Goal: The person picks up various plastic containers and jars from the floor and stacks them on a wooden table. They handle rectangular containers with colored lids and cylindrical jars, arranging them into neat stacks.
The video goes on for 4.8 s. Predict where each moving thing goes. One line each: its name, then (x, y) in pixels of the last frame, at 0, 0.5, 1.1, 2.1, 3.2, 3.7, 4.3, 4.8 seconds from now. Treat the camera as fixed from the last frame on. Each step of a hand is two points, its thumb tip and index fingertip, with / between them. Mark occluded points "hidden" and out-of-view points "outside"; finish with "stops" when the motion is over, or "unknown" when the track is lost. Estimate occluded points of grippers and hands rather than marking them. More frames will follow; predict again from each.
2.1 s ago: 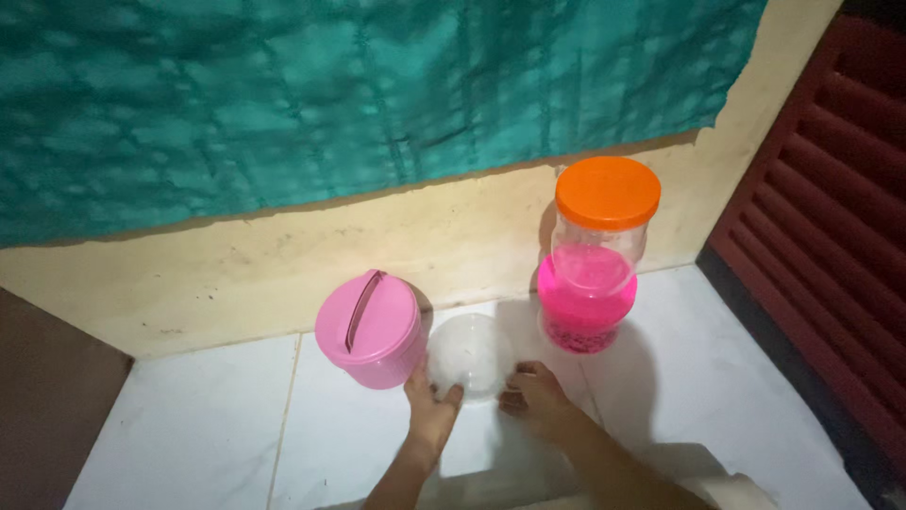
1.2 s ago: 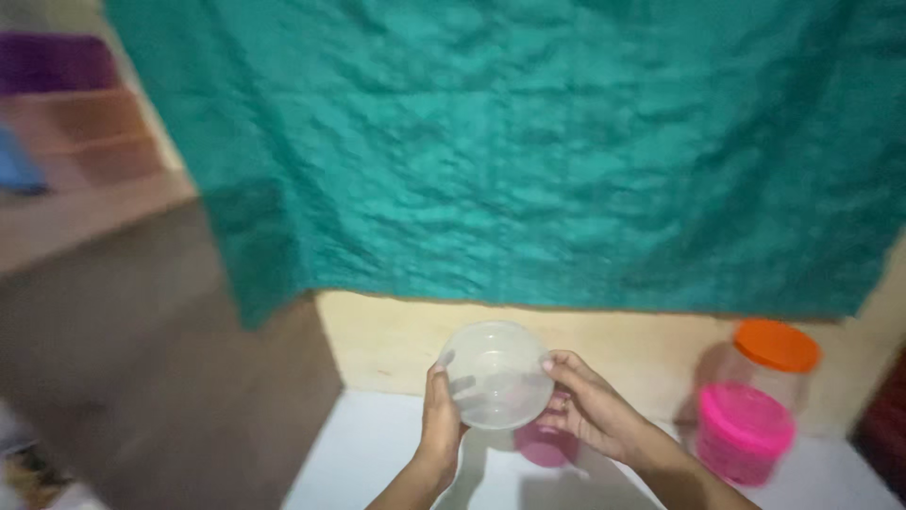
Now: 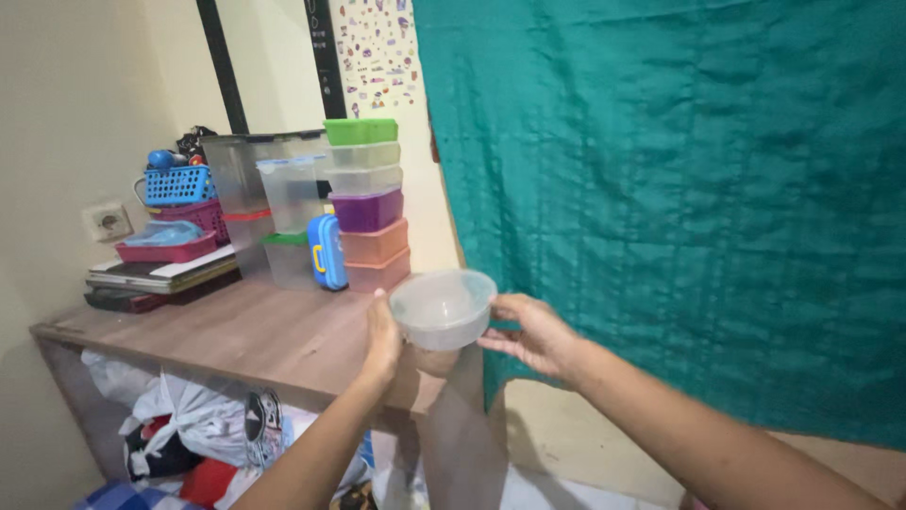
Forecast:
wide clear round plastic container: (443, 309) (413, 326) (415, 296) (427, 280) (435, 282) hidden hidden hidden
left hand: (378, 295)/(402, 301) (409, 344)/(399, 322) (403, 313)/(412, 299) (408, 300)/(421, 285) (530, 317)/(550, 293) (782, 358)/(805, 335) (883, 490)/(881, 466) outside
right hand: (490, 296)/(481, 296) (436, 354)/(438, 322) (434, 312)/(437, 295) (438, 293)/(444, 279) (661, 333)/(633, 296) outside outside outside

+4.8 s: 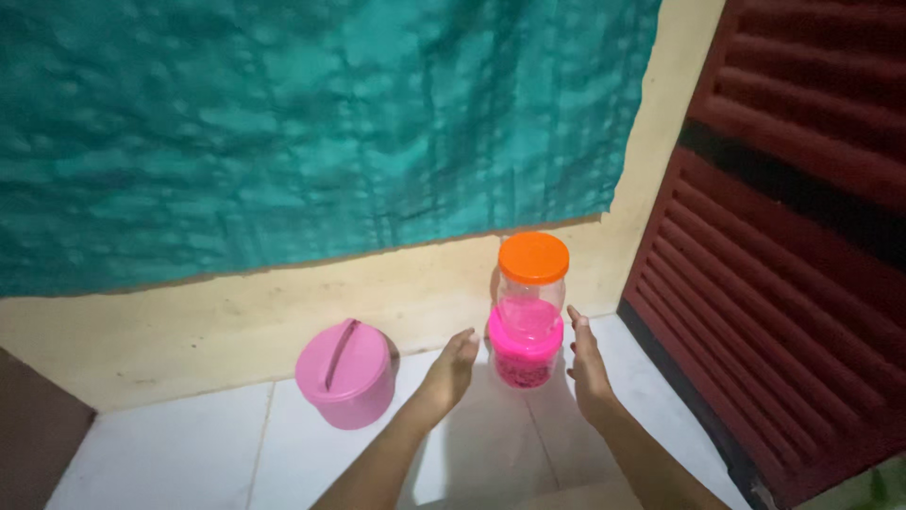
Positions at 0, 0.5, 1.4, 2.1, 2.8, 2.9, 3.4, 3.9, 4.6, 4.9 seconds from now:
small clear round plastic tub: (521, 385) (521, 385) (521, 385) (521, 385) (521, 385) (521, 385) (521, 385) (526, 371) (516, 325) (465, 291)
hot pink patterned jar: (525, 346) (522, 356) (440, 433) (444, 421) stops
clear jar with orange lid: (531, 279) (524, 288) (427, 372) (363, 400) (337, 473) stops
left hand: (476, 343)/(470, 332) (495, 310)/(501, 306) (392, 388)/(411, 390) (305, 418)/(326, 396) (313, 442)/(323, 441) (306, 439)/(290, 437) (446, 363)/(442, 335) (522, 374)/(509, 361) (505, 345)/(472, 320) (440, 330)/(411, 298)
right hand: (587, 323)/(571, 310) (579, 316)/(547, 302) (469, 369)/(447, 358) (413, 387)/(409, 402) (376, 442)/(372, 455) (383, 444)/(387, 452) (539, 366)/(528, 365) (556, 368)/(560, 354) (549, 328)/(550, 305) (499, 300)/(498, 269)

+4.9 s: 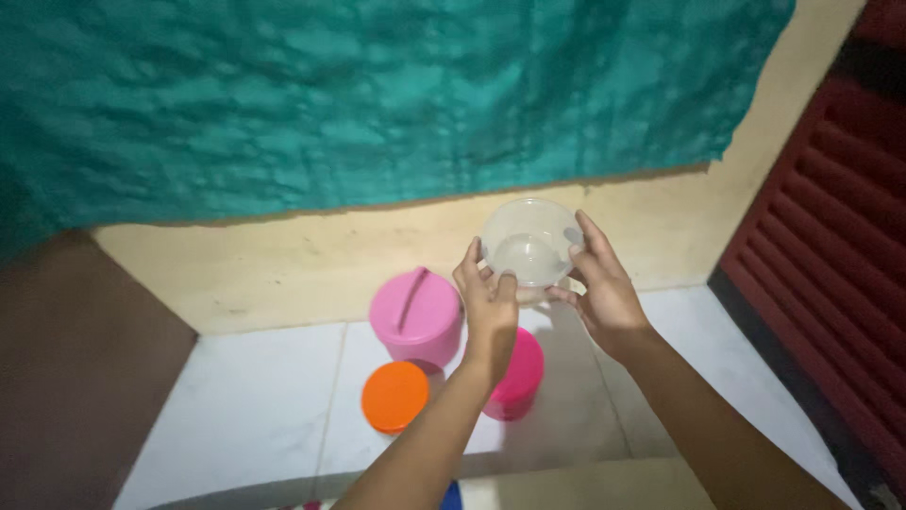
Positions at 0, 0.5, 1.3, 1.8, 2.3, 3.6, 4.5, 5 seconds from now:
small clear round plastic tub: (531, 244) (288, 220) outside outside outside outside outside outside
left hand: (507, 276)/(478, 240) (231, 254)/(212, 205) unknown
right hand: (576, 250)/(578, 216) (312, 297)/(362, 163) unknown

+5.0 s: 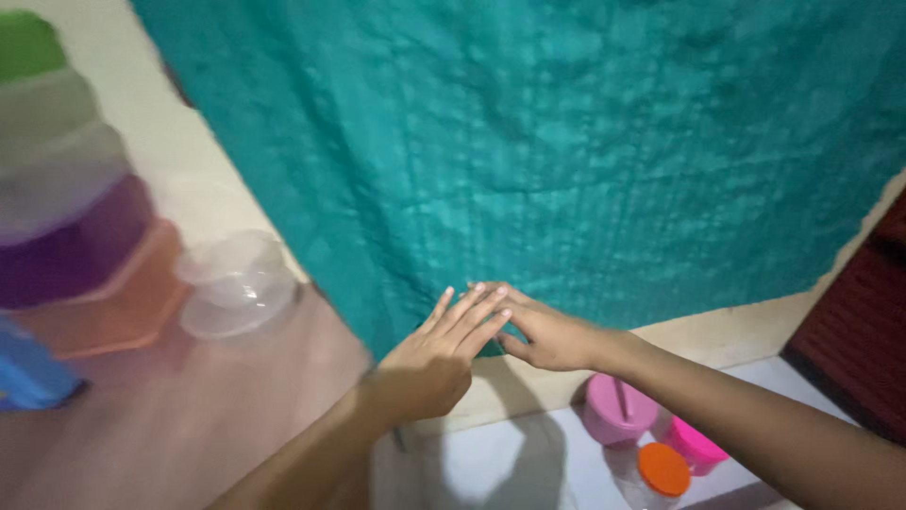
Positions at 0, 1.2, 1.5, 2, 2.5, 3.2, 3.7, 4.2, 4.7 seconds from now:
hot pink patterned jar: (697, 445) (697, 445) (697, 445) (697, 445) (717, 436) (706, 437) (749, 418) (739, 400) (706, 407)
left hand: (459, 361)/(499, 306) (727, 489)/(710, 433) (778, 474)/(756, 429) (736, 456)/(702, 423) (731, 450)/(694, 424) (723, 448)/(687, 422) (772, 430)/(732, 398) (791, 445)/(720, 397) (787, 506)/(696, 443)
right hand: (498, 341)/(473, 300) (811, 453)/(795, 424) (801, 449)/(794, 425) (772, 449)/(783, 432) (784, 445)/(779, 427) (763, 443)/(768, 427) (824, 444)/(820, 413) (777, 466)/(833, 398) (784, 497)/(802, 392)

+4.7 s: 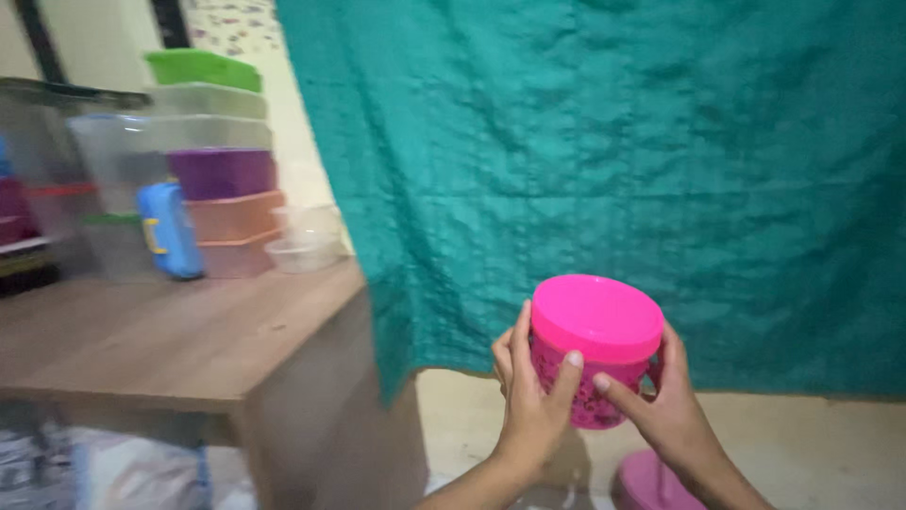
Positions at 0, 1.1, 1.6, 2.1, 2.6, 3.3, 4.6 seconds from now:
hot pink patterned jar: (595, 350) (241, 151) (257, 146) (279, 171) (291, 182) (291, 184) (276, 167)
left hand: (576, 359)/(523, 310) (247, 156)/(203, 130) (270, 160)/(237, 143) (295, 188)/(257, 171) (301, 199)/(256, 177) (306, 220)/(263, 199) (303, 246)/(269, 226)
right hand: (600, 380)/(646, 317) (292, 134)/(289, 135) (336, 194)/(334, 202) (339, 215)/(335, 220) (336, 185)/(328, 200) (333, 189)/(332, 201) (343, 242)/(348, 244)

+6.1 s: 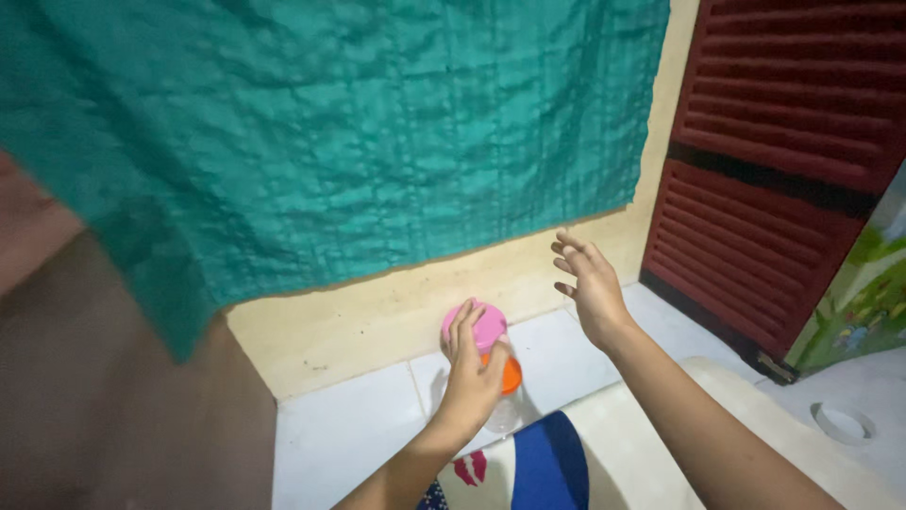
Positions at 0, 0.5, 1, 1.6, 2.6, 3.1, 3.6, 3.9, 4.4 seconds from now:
clear jar with orange lid: (505, 388) (505, 388) (505, 388) (501, 387) (423, 320) (186, 307) outside outside outside
left hand: (500, 344)/(479, 307) (523, 371)/(497, 346) (522, 386)/(498, 350) (521, 389)/(497, 354) (439, 317)/(349, 273) (156, 345)/(13, 243) outside outside outside
right hand: (570, 252)/(561, 236) (577, 313)/(568, 305) (548, 344)/(542, 341) (524, 380)/(520, 361) (432, 354)/(450, 282) (140, 371)/(165, 261) outside outside outside

